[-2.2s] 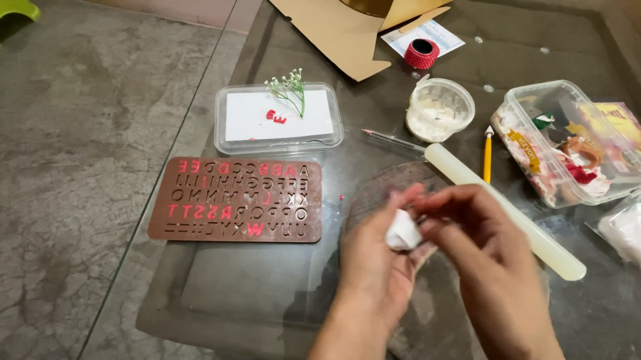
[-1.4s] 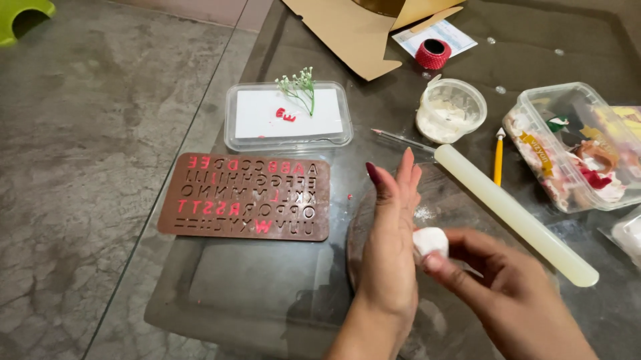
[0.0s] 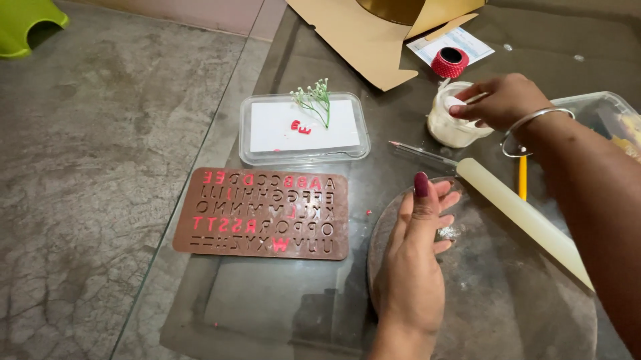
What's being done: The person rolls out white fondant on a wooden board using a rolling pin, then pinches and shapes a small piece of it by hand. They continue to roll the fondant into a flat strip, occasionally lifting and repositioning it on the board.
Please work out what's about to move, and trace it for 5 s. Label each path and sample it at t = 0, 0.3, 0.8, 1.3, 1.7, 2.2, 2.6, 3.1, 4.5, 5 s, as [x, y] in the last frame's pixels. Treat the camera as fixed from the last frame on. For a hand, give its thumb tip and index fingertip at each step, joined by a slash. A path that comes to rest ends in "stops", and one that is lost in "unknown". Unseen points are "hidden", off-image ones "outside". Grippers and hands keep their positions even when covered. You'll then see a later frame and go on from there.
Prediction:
white fondant piece: [455, 104] hidden hidden hidden hidden [496, 152] [471, 259] [456, 261] [463, 259] [465, 256]
left hand: [416, 189]/[446, 185] [420, 187]/[451, 189] [422, 188]/[454, 198] [421, 186]/[453, 200] [424, 186]/[455, 200] [441, 209]/[454, 220] [451, 247]/[456, 237] [436, 229]/[436, 232] [465, 248]/[449, 251] [458, 242]/[450, 251]
right hand: [456, 114]/[465, 100] [461, 119]/[454, 110] [463, 122]/[459, 119] [466, 125]/[460, 120] [464, 123]/[455, 117] [492, 163]/[509, 155] [486, 277]/[469, 243] [473, 269]/[468, 274] [482, 262]/[470, 246] [474, 277]/[466, 237]

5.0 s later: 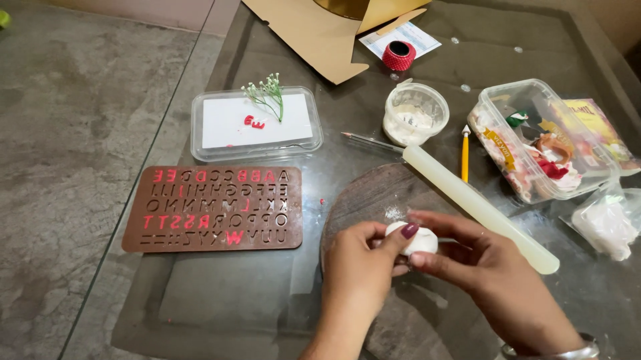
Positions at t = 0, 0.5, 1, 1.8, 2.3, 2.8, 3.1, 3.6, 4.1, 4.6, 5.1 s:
white fondant piece: [415, 241] [410, 244] [416, 252] [422, 257] [407, 244] [412, 236] [392, 259] [403, 256] [402, 261] [402, 267] [402, 267]
white plastic rolling pin: [479, 208] [479, 208] [479, 208] [479, 208] [479, 208] [479, 208] [479, 208] [483, 204] [453, 203] [418, 242] [408, 258]
left hand: [407, 227]/[402, 237] [414, 230]/[404, 231] [428, 239]/[391, 210] [433, 248]/[382, 200] [417, 235]/[364, 194] [394, 222]/[351, 197] [382, 228]/[374, 207] [395, 238]/[395, 219] [426, 236]/[459, 183] [367, 231]/[365, 221] [373, 218]/[353, 204]
right hand: [422, 260]/[417, 223] [408, 271]/[407, 214] [408, 273]/[455, 169] [394, 271]/[432, 176] [403, 264]/[435, 177] [406, 250]/[437, 183] [385, 273]/[400, 220] [482, 225]/[503, 195] [467, 236]/[476, 192] [445, 268]/[445, 231] [437, 250]/[453, 253]

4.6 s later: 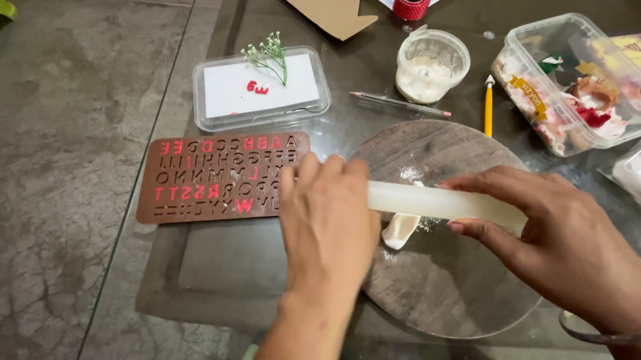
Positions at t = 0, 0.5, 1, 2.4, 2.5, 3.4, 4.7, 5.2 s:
white fondant piece: [402, 229] [402, 229] [402, 229] [394, 249] [394, 246] [444, 201] stops
white plastic rolling pin: [419, 201] [409, 220] [423, 213] [412, 265] [414, 265] [431, 192] [436, 187] [442, 221]
left hand: [362, 192]/[359, 181] [369, 178]/[349, 166] [382, 152]/[365, 117] [388, 193]/[360, 208] [385, 192]/[360, 205] [383, 139]/[360, 122] [406, 135]/[369, 90] [398, 181]/[353, 148]
right hand: [448, 226]/[449, 188] [440, 208]/[459, 211] [448, 183]/[475, 146] [426, 243]/[423, 231] [415, 243]/[425, 238] [481, 157]/[487, 157] [471, 156]/[485, 134] [477, 195]/[482, 165]

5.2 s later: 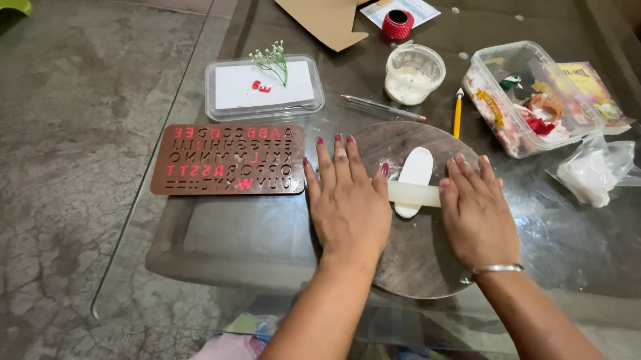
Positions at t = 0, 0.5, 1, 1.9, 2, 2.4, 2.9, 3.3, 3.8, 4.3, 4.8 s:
white plastic rolling pin: [413, 195] [432, 176] [426, 160] [409, 208] [417, 220] [402, 212] [397, 178] [403, 177] [403, 202] [405, 225] [402, 232]
left hand: [381, 168]/[345, 140] [412, 115]/[384, 70] [413, 93]/[390, 52] [366, 218]/[375, 201] [368, 223]/[382, 204] [357, 210]/[373, 189] [360, 186]/[366, 169] [368, 185]/[357, 137] [363, 207]/[356, 182] [363, 218]/[367, 221] [361, 229]/[370, 211]
right hand: [445, 184]/[452, 162] [461, 145]/[490, 119] [456, 119]/[481, 90] [439, 172]/[442, 152] [424, 168]/[438, 144] [425, 150]/[427, 149] [452, 158]/[455, 160] [451, 161]/[448, 140] [460, 199]/[454, 185] [469, 232]/[464, 212] [431, 166]/[448, 149]

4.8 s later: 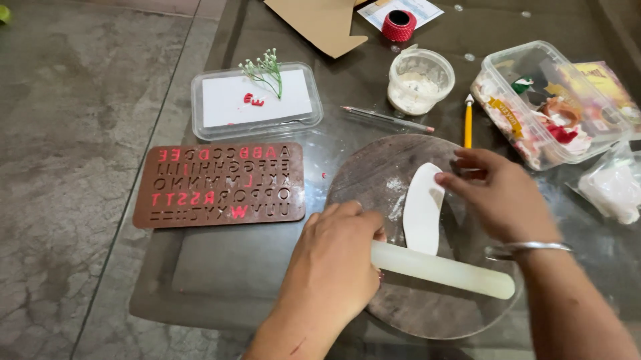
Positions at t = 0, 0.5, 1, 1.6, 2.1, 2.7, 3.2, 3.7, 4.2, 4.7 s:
white fondant piece: [423, 212] [411, 217] [407, 228] [407, 228] [407, 228] [407, 228] [407, 228] [380, 235] [380, 244] [393, 231]
white plastic rolling pin: [416, 264] [416, 269] [405, 204] [414, 170] [399, 210] [408, 250] [382, 185] [351, 129] [346, 135] [388, 193]
left hand: [368, 260]/[377, 239] [369, 270]/[374, 245] [378, 210]/[367, 190] [393, 125]/[373, 88] [375, 213]/[340, 169] [347, 247]/[354, 243] [354, 215]/[337, 196] [341, 179]/[317, 163] [337, 185]/[314, 171] [339, 207]/[348, 186]
right hand: [442, 181]/[458, 160] [432, 174]/[424, 164] [444, 176]/[456, 182] [452, 128]/[467, 126] [442, 203]/[450, 171] [453, 250]/[447, 204] [495, 176]/[495, 163] [376, 210]/[366, 177] [427, 257]/[420, 221] [438, 215]/[440, 156]

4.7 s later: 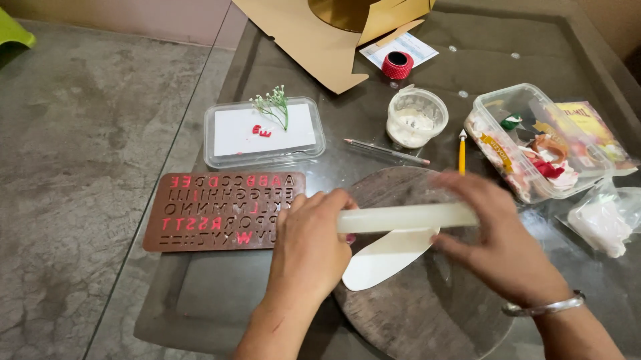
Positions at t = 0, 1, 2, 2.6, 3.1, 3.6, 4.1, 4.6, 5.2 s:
white fondant piece: [390, 255] [385, 259] [385, 259] [385, 259] [385, 259] [385, 253] [385, 253] [422, 208] [421, 209]
white plastic rolling pin: [386, 219] [374, 202] [405, 203] [406, 211] [391, 250] [409, 265] [413, 266] [414, 266] [416, 229]
left hand: [340, 232]/[349, 212] [331, 227]/[335, 203] [380, 180]/[368, 145] [384, 196]/[370, 158] [359, 261]/[367, 229] [369, 265]/[378, 240] [374, 264]/[382, 240] [375, 264]/[388, 246] [392, 224]/[398, 205]
right hand: [432, 241]/[434, 186] [465, 185]/[475, 173] [443, 168]/[448, 172] [435, 187]/[447, 163] [436, 238]/[445, 206] [404, 216]/[420, 199] [403, 206]/[413, 202] [451, 159]/[431, 143] [472, 227]/[472, 204]

